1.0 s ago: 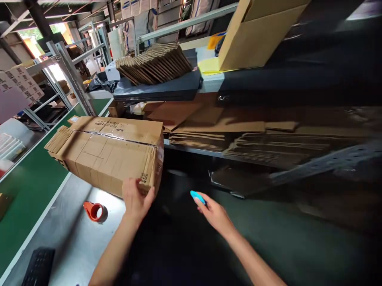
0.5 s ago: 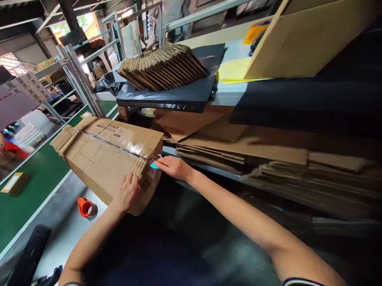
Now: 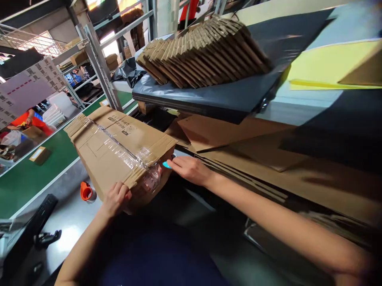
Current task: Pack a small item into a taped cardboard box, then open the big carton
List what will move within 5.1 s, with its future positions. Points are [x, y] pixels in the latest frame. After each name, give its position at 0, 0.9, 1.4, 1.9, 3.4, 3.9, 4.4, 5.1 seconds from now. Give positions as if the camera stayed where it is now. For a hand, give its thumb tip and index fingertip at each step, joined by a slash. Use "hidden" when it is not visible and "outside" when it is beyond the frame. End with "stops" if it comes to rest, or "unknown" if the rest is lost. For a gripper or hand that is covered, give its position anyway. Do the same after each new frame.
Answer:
large brown cardboard carton: [119, 155] [122, 154] [135, 160] [129, 151] [140, 167] [131, 161] [120, 153] [123, 158]
turquoise box cutter: [167, 164] [142, 153] [112, 130] [95, 118] [117, 132] [149, 158] [151, 130] [143, 138]
left hand: [126, 187]/[126, 193] [136, 180]/[139, 175] [145, 178]/[144, 176] [87, 149]/[85, 143] [82, 123]/[81, 126] [82, 122]/[79, 123] [134, 151]/[133, 151] [74, 155]/[76, 165]
right hand: [171, 165]/[166, 165] [143, 154]/[143, 157] unknown

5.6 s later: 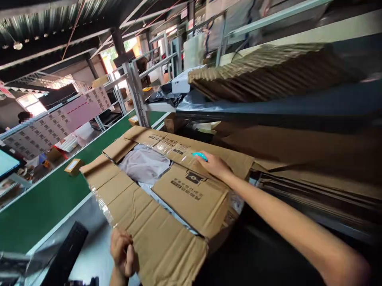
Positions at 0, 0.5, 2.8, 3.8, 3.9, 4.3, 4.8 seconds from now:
large brown cardboard carton: [167, 191] [160, 189] [141, 157] [144, 186] [148, 185] [150, 187] [164, 192]
turquoise box cutter: [198, 156] [192, 154] [126, 129] [184, 224] [221, 256] outside outside
left hand: [127, 245]/[131, 244] [161, 241]/[149, 215] [134, 134]/[134, 133] [157, 182]/[158, 181] [166, 186]/[168, 183] [185, 208]/[181, 207] [206, 281]/[203, 256]

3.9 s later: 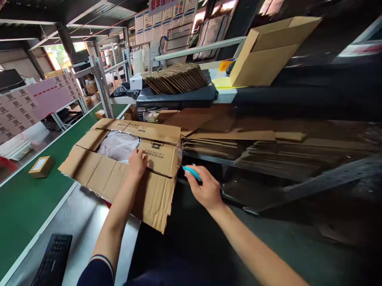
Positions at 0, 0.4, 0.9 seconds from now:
large brown cardboard carton: [131, 160] [133, 162] [146, 159]
turquoise box cutter: [192, 173] [214, 205] [200, 223]
left hand: [146, 156]/[146, 154] [160, 167]/[156, 169] [183, 202]/[177, 191]
right hand: [187, 174]/[184, 170] [210, 203]/[205, 199] [195, 222]/[192, 218]

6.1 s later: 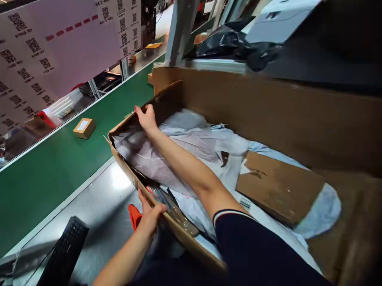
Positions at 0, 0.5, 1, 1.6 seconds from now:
large brown cardboard carton: [239, 175] [195, 153] [196, 164] [230, 164]
right hand: [135, 107]/[140, 109] [114, 113]/[113, 116] [160, 139]/[161, 129] unknown

